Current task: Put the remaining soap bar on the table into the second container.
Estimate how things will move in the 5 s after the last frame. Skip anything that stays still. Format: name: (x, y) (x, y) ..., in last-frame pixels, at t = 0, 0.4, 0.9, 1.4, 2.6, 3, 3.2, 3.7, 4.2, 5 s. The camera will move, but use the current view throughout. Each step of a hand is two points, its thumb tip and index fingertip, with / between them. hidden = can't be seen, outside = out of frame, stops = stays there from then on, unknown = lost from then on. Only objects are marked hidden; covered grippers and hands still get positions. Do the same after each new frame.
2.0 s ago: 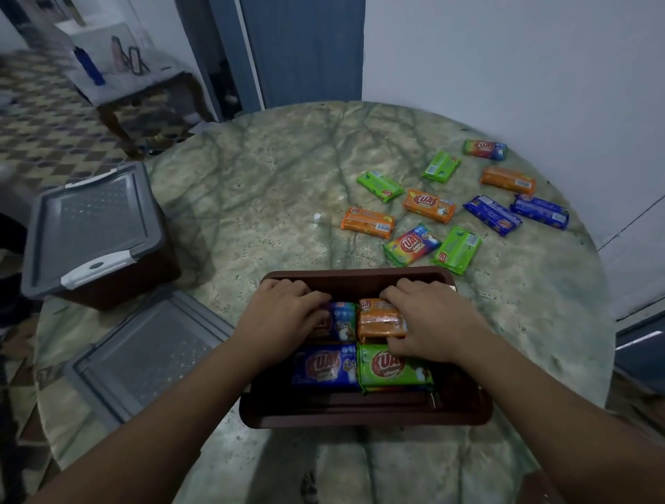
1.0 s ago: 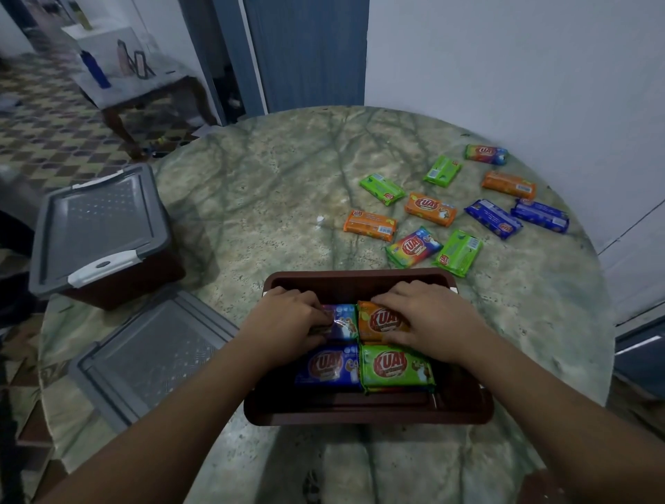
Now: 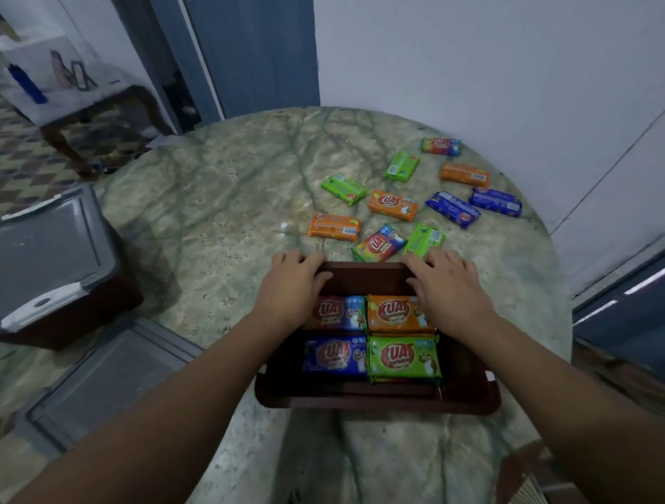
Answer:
open brown plastic container: (376, 339) (397, 331) stops
rainbow soap bar: (378, 244) (378, 244) (386, 243) (381, 245) (358, 327) (357, 336) (356, 336) (357, 336) (357, 336) (348, 322)
green soap bar: (424, 242) (424, 242) (424, 242) (419, 252) (423, 322) (421, 341) (421, 339) (420, 335) (417, 338) (419, 305)
left hand: (327, 272)/(321, 264) (353, 262)/(348, 250) (394, 227)/(383, 228) (383, 265)/(369, 237) (361, 354)/(367, 297) (359, 356)/(363, 302) (360, 355)/(370, 307) (356, 352)/(373, 306) (357, 351)/(376, 307) (366, 282)/(360, 247)
right hand: (411, 276)/(406, 257) (434, 275)/(432, 257) (435, 248)/(410, 243) (439, 250)/(408, 232) (418, 350)/(421, 295) (415, 362)/(414, 308) (413, 359)/(410, 303) (421, 315)/(404, 295) (420, 363)/(403, 303) (430, 288)/(437, 251)

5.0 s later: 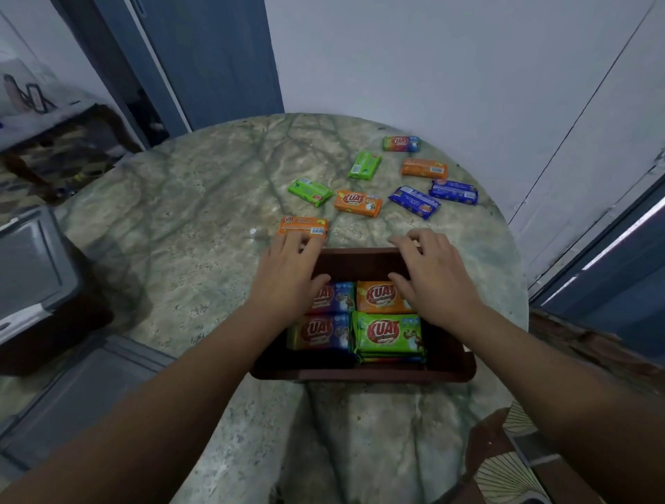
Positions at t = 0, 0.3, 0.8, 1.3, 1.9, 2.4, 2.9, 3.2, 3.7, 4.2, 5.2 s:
open brown plastic container: (362, 315) (362, 315) (360, 283) stops
orange soap bar: (302, 227) (302, 227) (302, 227) (302, 227) (302, 227) (312, 233) (316, 197) (314, 195) (322, 254) (326, 268) (323, 268)
orange soap bar: (357, 203) (357, 203) (357, 203) (357, 203) (357, 203) (353, 202) (357, 178) (361, 185) (373, 259) stops
left hand: (329, 276)/(321, 243) (326, 263)/(321, 247) (315, 245)/(310, 231) (317, 247)/(311, 231) (312, 221)/(309, 210) (309, 245)/(309, 219) (330, 211)/(305, 191) (328, 211)/(303, 186) (329, 274)/(313, 241) (328, 281)/(322, 261) (332, 278)/(324, 246)
right hand: (391, 276)/(394, 241) (389, 261)/(388, 246) (374, 235)/(372, 218) (375, 237)/(375, 220) (352, 213)/(364, 215) (354, 223)/(357, 192) (351, 202)/(366, 173) (351, 206)/(367, 179) (373, 278)/(364, 240) (370, 276)/(361, 235) (373, 276)/(362, 233)

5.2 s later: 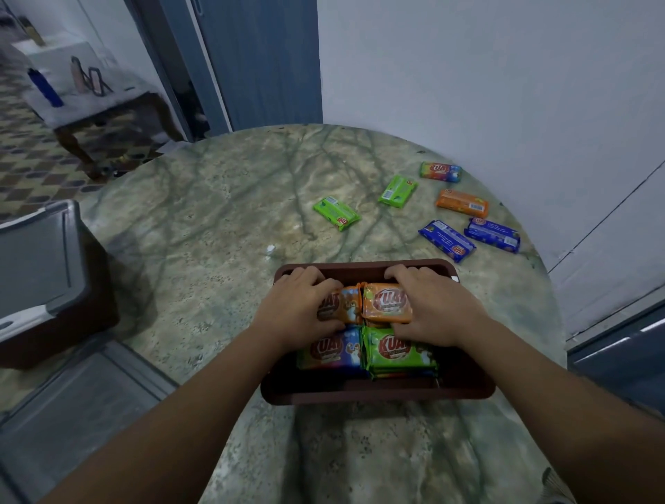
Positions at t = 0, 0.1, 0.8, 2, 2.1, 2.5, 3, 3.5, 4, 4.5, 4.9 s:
open brown plastic container: (373, 334) (373, 334) (375, 333) (471, 316) stops
orange soap bar: (336, 306) (336, 307) (425, 285) stops
orange soap bar: (391, 302) (391, 304) (486, 297) stops
blue soap bar: (447, 240) (447, 240) (447, 240) (447, 240) (447, 240) (447, 240) (456, 248) (442, 249) (444, 215) (431, 295) (423, 317)
blue soap bar: (492, 235) (492, 235) (492, 235) (492, 235) (492, 235) (492, 235) (486, 231) (479, 244) (496, 212) (496, 300) (490, 329)
left hand: (344, 322)/(340, 283) (341, 325)/(342, 288) (331, 284)/(298, 263) (419, 253)/(399, 243) (419, 254)/(400, 243) (457, 230)/(447, 213) (447, 244)/(459, 226) (441, 267)/(434, 234) (451, 236)/(437, 204) (438, 323)/(426, 278) (437, 342)/(430, 283)
right hand: (389, 327)/(384, 275) (389, 327)/(384, 282) (407, 281)/(420, 255) (514, 273)/(519, 261) (511, 273)/(519, 261) (518, 233)/(515, 250) (480, 248)/(489, 224) (476, 258)/(494, 232) (480, 227)/(507, 200) (485, 324)/(497, 280) (479, 350)/(480, 299)

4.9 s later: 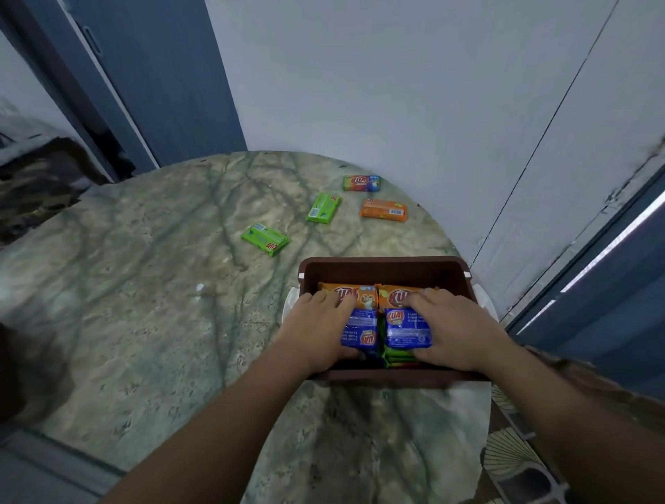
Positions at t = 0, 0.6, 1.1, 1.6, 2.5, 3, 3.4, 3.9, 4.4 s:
blue soap bar: (353, 329) (356, 336) (361, 338) (369, 318) (355, 339) (354, 335) stops
blue soap bar: (412, 328) (412, 333) (412, 335) (412, 334) (413, 336) (412, 335) (412, 335) (414, 334) (423, 319)
left hand: (367, 352)/(353, 296) (364, 355)/(358, 304) (365, 353)/(373, 305) (383, 344)/(379, 297) (343, 346)/(342, 309) (341, 330)/(333, 302) (357, 352)/(362, 312) stops
right hand: (404, 352)/(400, 302) (404, 357)/(398, 302) (405, 361)/(400, 310) (404, 362)/(400, 310) (404, 362)/(400, 310) (405, 362)/(401, 308) (404, 365)/(403, 308) (420, 358)/(420, 305) (415, 336)/(422, 290)

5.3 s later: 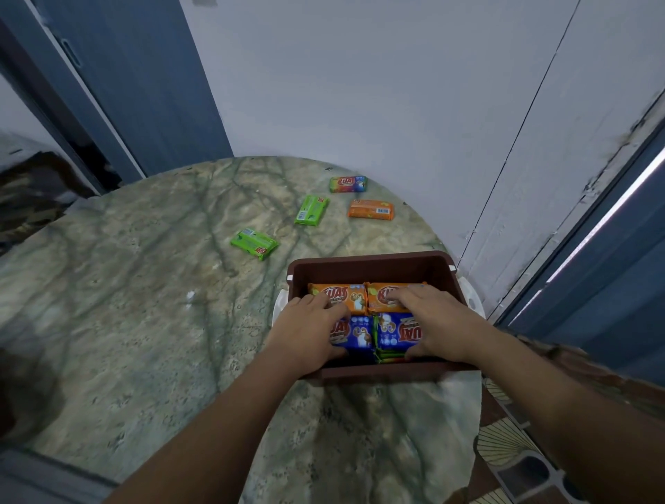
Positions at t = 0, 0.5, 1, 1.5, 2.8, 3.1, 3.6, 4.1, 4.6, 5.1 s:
open brown plastic container: (378, 316) (378, 316) (378, 316) (378, 316) (370, 309) (358, 295) (335, 268) (343, 260) stops
blue soap bar: (347, 331) (347, 332) (346, 332) (347, 331) (314, 310) stops
blue soap bar: (403, 331) (402, 330) (402, 312) (400, 329) (363, 266) stops
green soap bar: (312, 210) (312, 210) (312, 210) (312, 210) (312, 210) (312, 210) (312, 210) (312, 210) (308, 215) (308, 225)
left hand: (350, 346)/(350, 308) (351, 346)/(349, 307) (351, 346)/(349, 308) (351, 347)/(349, 308) (295, 283)/(284, 290) (281, 280)/(275, 287) (259, 260)/(254, 267) (301, 241)/(287, 226) (277, 220)/(248, 221) (278, 242)/(238, 241)
right hand: (400, 354)/(387, 289) (400, 355)/(393, 308) (396, 287)/(424, 294) (408, 358)/(401, 303) (428, 269)/(434, 256) (406, 254)/(411, 237) (376, 228)/(378, 215) (353, 208)/(356, 192) (319, 210)/(303, 204) (324, 213)/(304, 208)

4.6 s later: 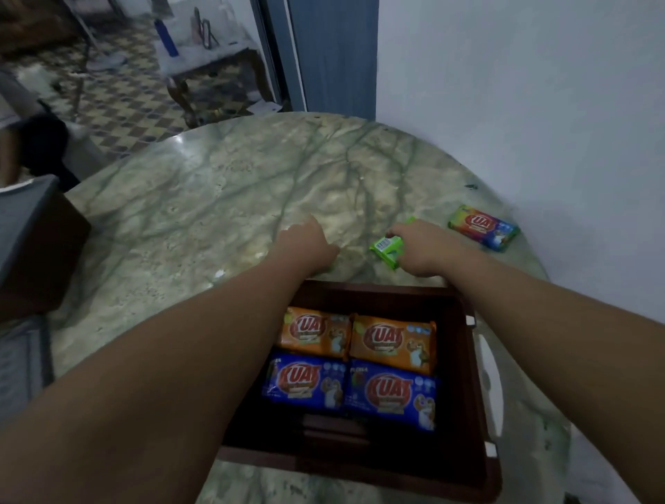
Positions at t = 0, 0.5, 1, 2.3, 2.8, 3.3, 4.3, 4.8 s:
green soap bar: (316, 247) (320, 247) (324, 218) (316, 336) (322, 323) (323, 332) stops
green soap bar: (393, 246) (392, 254) (376, 224) (388, 333) (387, 333) stops
left hand: (338, 243)/(308, 225) (335, 263)/(298, 236) (339, 237)/(307, 214) (324, 363)/(328, 316) (309, 313)/(319, 294) (324, 332)/(332, 307) (331, 343)/(331, 311) (331, 344)/(331, 310)
right hand: (401, 257)/(387, 234) (413, 257)/(393, 234) (362, 250)/(382, 207) (377, 369)/(372, 308) (375, 366)/(374, 308) (375, 365)/(375, 308) (372, 353)/(378, 300) (372, 349)/(377, 318)

